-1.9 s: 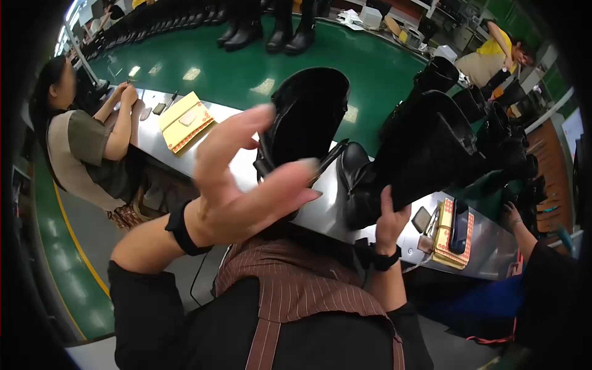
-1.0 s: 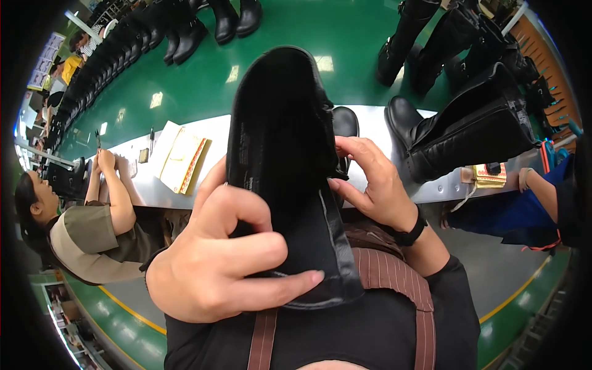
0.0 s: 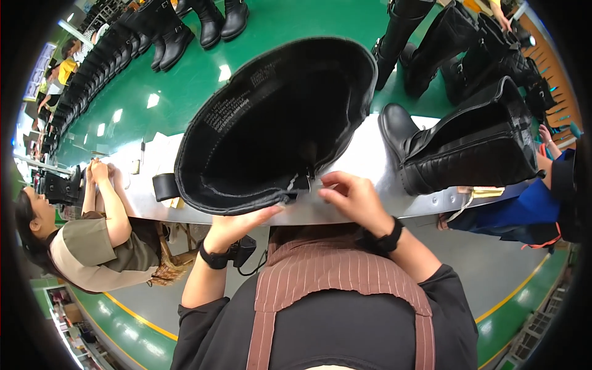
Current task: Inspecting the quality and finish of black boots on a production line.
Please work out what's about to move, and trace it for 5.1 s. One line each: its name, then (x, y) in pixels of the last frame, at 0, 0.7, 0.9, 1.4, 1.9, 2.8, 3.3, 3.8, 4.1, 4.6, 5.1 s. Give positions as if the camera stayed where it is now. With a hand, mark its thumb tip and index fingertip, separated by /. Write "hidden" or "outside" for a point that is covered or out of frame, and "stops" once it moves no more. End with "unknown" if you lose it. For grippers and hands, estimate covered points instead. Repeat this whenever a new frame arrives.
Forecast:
black quilted tall boot: (278, 139) (272, 146) (272, 143) (280, 139) (295, 137) (293, 133) (315, 114) (327, 175) (295, 140) (295, 142) (212, 140)
left hand: (278, 212)/(255, 176) (294, 202)/(288, 183) (293, 200)/(287, 181) (302, 198)/(295, 176) (305, 192)/(297, 173) (313, 206)/(304, 154) (307, 158)/(326, 118) (292, 145)/(173, 93) (316, 195)/(291, 152) (304, 176)/(295, 161) (255, 174)/(231, 164)
right hand: (320, 192)/(324, 181) (307, 187)/(312, 192) (307, 186)/(313, 190) (309, 183)/(312, 184) (332, 182)/(323, 198) (330, 169)/(317, 176) (328, 171)/(317, 175) (329, 161)/(315, 171) (325, 162)/(313, 184) (349, 179)/(335, 209) (500, 187)/(503, 158)

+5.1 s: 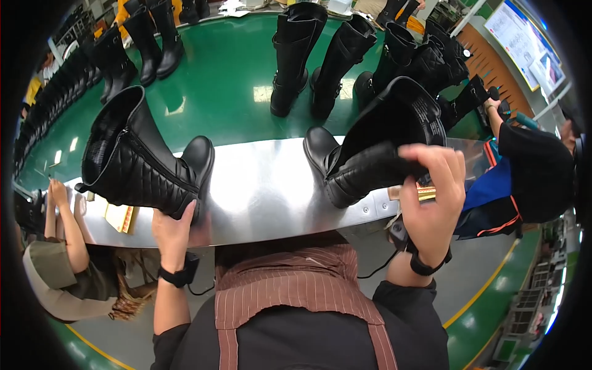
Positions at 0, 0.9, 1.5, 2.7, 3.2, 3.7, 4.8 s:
black quilted tall boot: (148, 166) (140, 173) (140, 173) (140, 173) (140, 173) (156, 185) (191, 213)
black quilted tall boot: (379, 153) (370, 150) (359, 160) (364, 144) (340, 156) (327, 161) (276, 215)
left hand: (188, 199)/(168, 191) (320, 120)/(316, 129) (294, 202)/(287, 187) (342, 163)/(295, 216) (181, 255)/(165, 244) (211, 202)/(208, 184) (254, 214)/(229, 182)
right hand: (415, 181)/(407, 151) (414, 199)/(429, 200) (372, 207)/(402, 161) (319, 216)/(321, 198) (309, 215)/(310, 192) (289, 195)/(285, 179) (288, 193)/(294, 163)

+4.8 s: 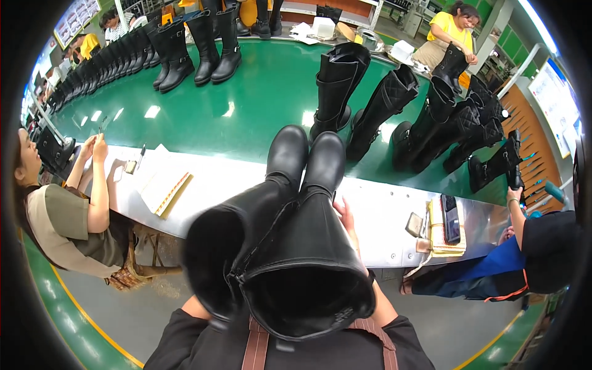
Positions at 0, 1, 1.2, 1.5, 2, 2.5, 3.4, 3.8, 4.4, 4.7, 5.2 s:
black quilted tall boot: (254, 217) (302, 152) (297, 147) (297, 148) (298, 154) (357, 223) (299, 161) (302, 185) (231, 77) (255, 44) (247, 46)
black quilted tall boot: (313, 240) (367, 162) (367, 154) (358, 151) (356, 158) (388, 278) (355, 170) (314, 127) (279, 53) (270, 35) (268, 43)
left hand: (296, 235)/(281, 200) (263, 205)/(291, 201) (259, 204)/(284, 198) (258, 205)/(282, 198) (257, 208)/(298, 205) (301, 216)/(319, 216) (311, 232)/(316, 197) (298, 222)/(288, 204) (243, 103)/(218, 96) (273, 59)/(256, 58) (273, 85)/(264, 74)
right hand: (328, 223)/(339, 198) (363, 224)/(339, 215) (366, 226)/(348, 214) (363, 224)/(346, 212) (352, 231)/(340, 210) (346, 275)/(338, 236) (324, 248)/(349, 214) (308, 265)/(311, 233) (354, 241)/(354, 239) stops

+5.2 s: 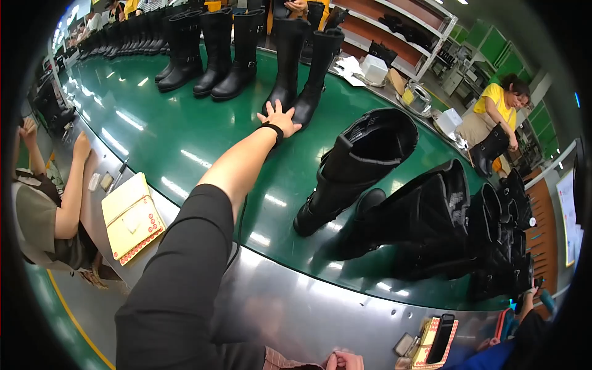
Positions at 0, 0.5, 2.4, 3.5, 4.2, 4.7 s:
left hand: (299, 128)/(292, 110) (278, 231)/(295, 207) unknown
right hand: (335, 356)/(339, 354) (331, 350)/(334, 350) (334, 348)/(335, 349) (346, 349)/(350, 345) (350, 348)/(355, 344) (345, 343)/(348, 344)

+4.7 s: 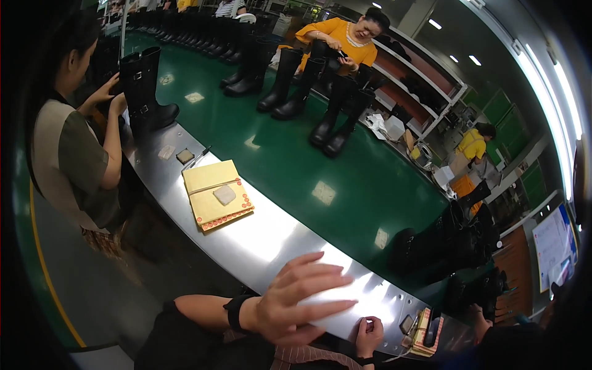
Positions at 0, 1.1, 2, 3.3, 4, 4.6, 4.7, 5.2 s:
black quilted tall boot: (430, 239) (430, 239) (427, 240) (360, 255) (377, 274) (371, 293) (374, 291) (338, 248)
black quilted tall boot: (472, 260) (472, 260) (441, 258) (425, 295) (427, 305) stops
left hand: (316, 329)/(333, 300) (274, 291)/(278, 267) (276, 292)/(282, 268) (342, 303)/(328, 241) (346, 340)/(368, 324) (319, 353)/(336, 365) (330, 349)/(344, 358) (332, 295)/(328, 258)
right hand: (364, 321)/(366, 322) (383, 320)/(389, 314) (442, 233)/(457, 228) (444, 316)/(457, 303) (363, 299)/(379, 276) (345, 323)/(378, 279) (347, 319)/(379, 279) (323, 292)/(324, 289)

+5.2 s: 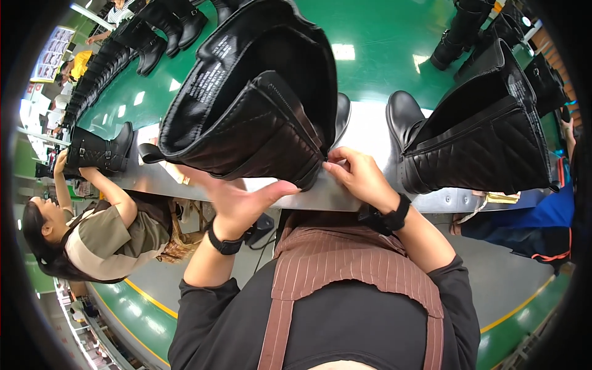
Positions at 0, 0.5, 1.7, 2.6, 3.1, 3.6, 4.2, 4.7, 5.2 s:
black quilted tall boot: (259, 116) (254, 117) (253, 112) (253, 112) (253, 112) (253, 112) (252, 115) (260, 130) (278, 160)
black quilted tall boot: (472, 134) (472, 134) (474, 130) (455, 131) (453, 129) (439, 127) (450, 129) (448, 139) (386, 157)
left hand: (289, 179)/(203, 152) (316, 183)/(310, 164) (304, 204)/(290, 198) (387, 173)/(382, 182) (417, 161)/(386, 193) (351, 222)/(324, 236) (314, 169)/(307, 140) (313, 164)/(328, 147) (338, 161)/(343, 152)
right hand: (328, 165)/(332, 158) (321, 161)/(326, 178) (506, 196)/(533, 170) (399, 191)/(405, 170) (394, 188)/(407, 167) (395, 194)/(401, 168) (384, 179)/(389, 155) (397, 180)/(384, 167) (358, 176)/(371, 140)

